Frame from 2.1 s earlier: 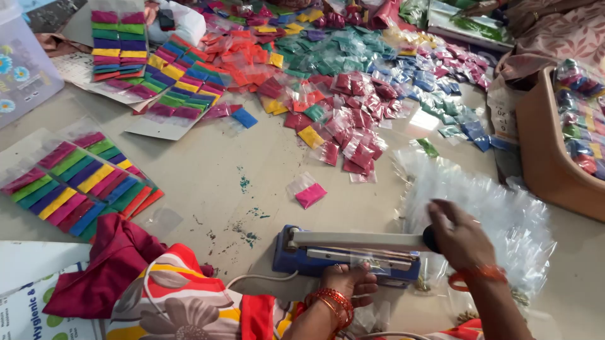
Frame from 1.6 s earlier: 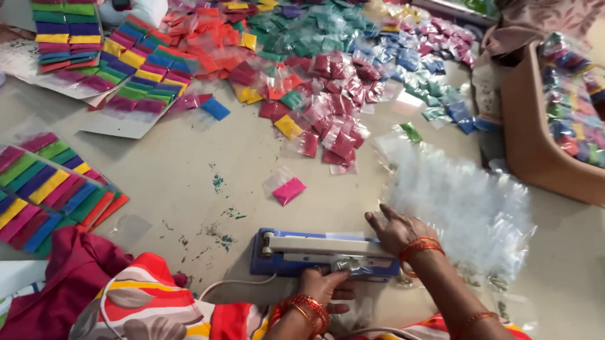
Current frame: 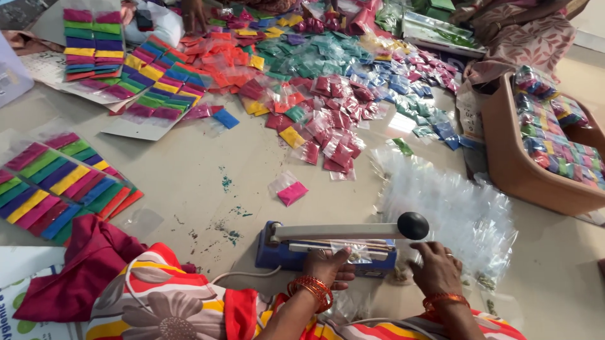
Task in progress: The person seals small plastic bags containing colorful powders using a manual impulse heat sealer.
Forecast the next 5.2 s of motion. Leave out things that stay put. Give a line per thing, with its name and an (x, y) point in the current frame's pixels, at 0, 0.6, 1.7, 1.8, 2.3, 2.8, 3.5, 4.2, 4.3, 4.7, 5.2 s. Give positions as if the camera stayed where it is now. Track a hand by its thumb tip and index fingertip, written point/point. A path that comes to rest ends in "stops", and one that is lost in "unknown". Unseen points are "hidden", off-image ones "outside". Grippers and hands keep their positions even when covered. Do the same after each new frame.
small clear bag of cardamom pods: hidden hidden (361, 275) (358, 271) (346, 269) (349, 259) (347, 253) (351, 253) (349, 254) (343, 255) (348, 253)
left hand: (347, 247)/(345, 258) (349, 248)/(345, 250) (359, 268)/(361, 266) (353, 262)/(353, 260) (338, 256)/(336, 265) (339, 256)/(337, 264) (339, 248)/(340, 253) (328, 244)/(337, 252) (325, 243)/(335, 253) (319, 240)/(337, 254) (314, 237)/(339, 255)
right hand: (413, 259)/(415, 244) (394, 277)/(406, 244) (375, 264)/(376, 258) (374, 259)/(377, 251) (360, 264)/(361, 267) (436, 228)/(431, 235) (367, 205)/(381, 201) (383, 257)/(385, 236) (372, 263)/(372, 245) (347, 264)/(350, 242) (361, 260)/(370, 242)

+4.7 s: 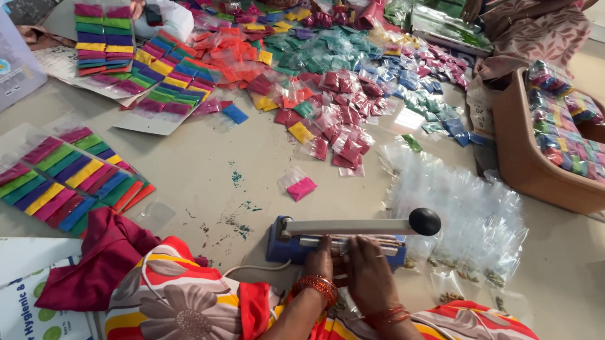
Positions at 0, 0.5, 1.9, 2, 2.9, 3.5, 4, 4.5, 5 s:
small clear bag of cardamom pods: (348, 251) (354, 250) (363, 264) (345, 287) hidden hidden hidden hidden hidden
small clear bag of cardamom pods: hidden hidden hidden hidden (394, 282) (354, 262) (359, 255) (357, 250) (354, 251)
left hand: (324, 236)/(342, 250) (320, 233)/(344, 251) (351, 256)/(346, 264) (338, 267)/(329, 265) (386, 292)/(374, 257) (348, 250)/(343, 255) (348, 251)/(346, 258) (350, 246)/(350, 252) (346, 246)/(347, 250)
right hand: (352, 260)/(356, 238) (367, 257)/(376, 238) (418, 242)/(415, 237) (429, 244)/(428, 240) (408, 272)/(409, 266) (368, 258)/(370, 262) (447, 222)/(440, 229) (377, 202)/(389, 194) (383, 203)/(394, 206)

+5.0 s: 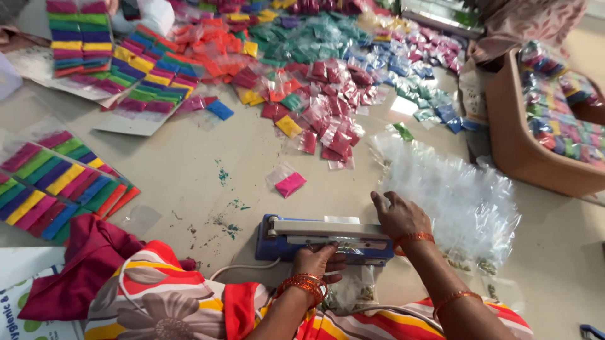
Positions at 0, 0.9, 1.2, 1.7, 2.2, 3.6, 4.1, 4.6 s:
left hand: (336, 242)/(337, 246) (320, 231)/(330, 255) (313, 230)/(336, 247) (322, 244)/(323, 238) (344, 240)/(346, 249) (358, 261)/(359, 259) (355, 256)/(355, 258) (346, 251)/(345, 251)
right hand: (372, 197)/(385, 200) (327, 265)/(324, 236) (361, 258)/(362, 238) (328, 260)/(331, 233) (365, 231)/(380, 217) (377, 263)/(381, 254) (388, 263)/(389, 259) (443, 263)/(440, 253)

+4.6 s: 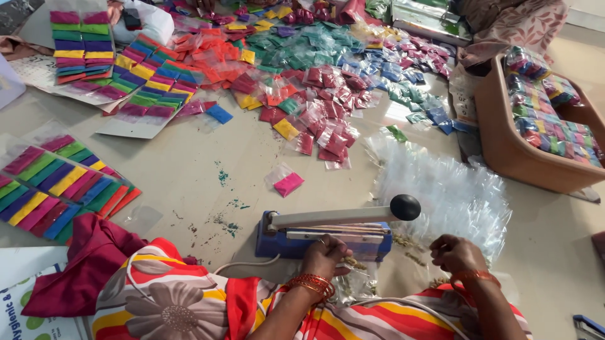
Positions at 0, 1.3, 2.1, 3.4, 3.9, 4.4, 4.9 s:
small clear bag of cardamom pods: (355, 259) (347, 246) (346, 239) (349, 246) (344, 242) (339, 239) hidden
left hand: (344, 247)/(343, 248) (336, 238)/(336, 246) (333, 235)/(335, 239) (313, 228)/(333, 245) (311, 227)/(336, 244) (335, 238)/(335, 243) (330, 259)/(322, 254)
right hand: (436, 258)/(433, 249) (403, 181)/(406, 177) (372, 191)/(383, 191) (366, 247)/(368, 233) (330, 229)/(367, 206) (355, 224)/(362, 223) (416, 264)/(437, 271)

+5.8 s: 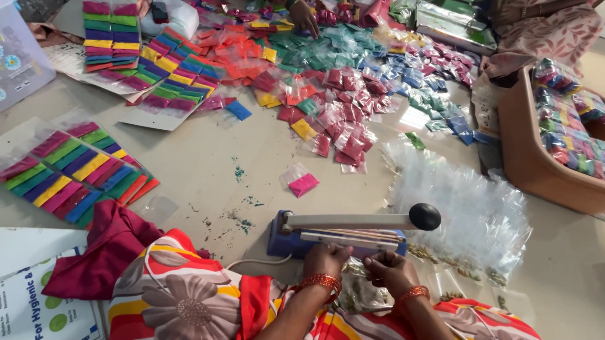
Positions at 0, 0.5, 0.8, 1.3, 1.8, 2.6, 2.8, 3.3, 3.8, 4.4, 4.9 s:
small clear bag of cardamom pods: (358, 264) (357, 256) (356, 250) (355, 243) (350, 245) (351, 238) (352, 245) (352, 246) (356, 237) (351, 266) hidden
left hand: (353, 250)/(346, 254) (347, 246)/(346, 253) (348, 239)/(348, 246) (344, 237)/(345, 241) (338, 234)/(341, 237) (327, 232)/(338, 246) (326, 231)/(343, 245) (324, 232)/(345, 247) (350, 235)/(349, 241) (343, 263)/(332, 264) (351, 291)/(345, 284)
right hand: (367, 260)/(370, 263) (405, 243)/(404, 244) (397, 191)/(404, 183) (376, 193)/(387, 192) (383, 223)/(394, 203) (341, 255)/(340, 231) (369, 251)/(376, 232) (364, 239)/(369, 226) (370, 223)/(383, 216) (442, 283)/(426, 258) (444, 269)/(443, 265)

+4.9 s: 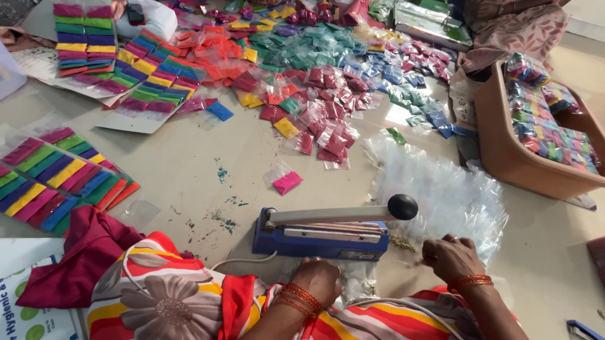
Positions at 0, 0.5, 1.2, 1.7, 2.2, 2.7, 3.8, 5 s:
small clear bag of cardamom pods: hidden (363, 267) (349, 257) (332, 242) (332, 244) (307, 243) (319, 244) (340, 252)
green tub of clear plastic bags: hidden hidden hidden hidden hidden hidden (600, 281) (538, 273)
left hand: (341, 293)/(336, 286) (369, 288)/(363, 266) (341, 250)/(337, 260) (323, 242)/(319, 247) (320, 241)/(316, 245) (297, 241)/(293, 247) (307, 240)/(303, 248) (330, 247)/(330, 254)
right hand: (432, 267)/(431, 263) (378, 263)/(371, 252) (359, 250)/(361, 257) (465, 260)/(462, 262) (523, 260)/(517, 260) (525, 284)/(517, 284) outside/(593, 298) (356, 246)/(361, 249)

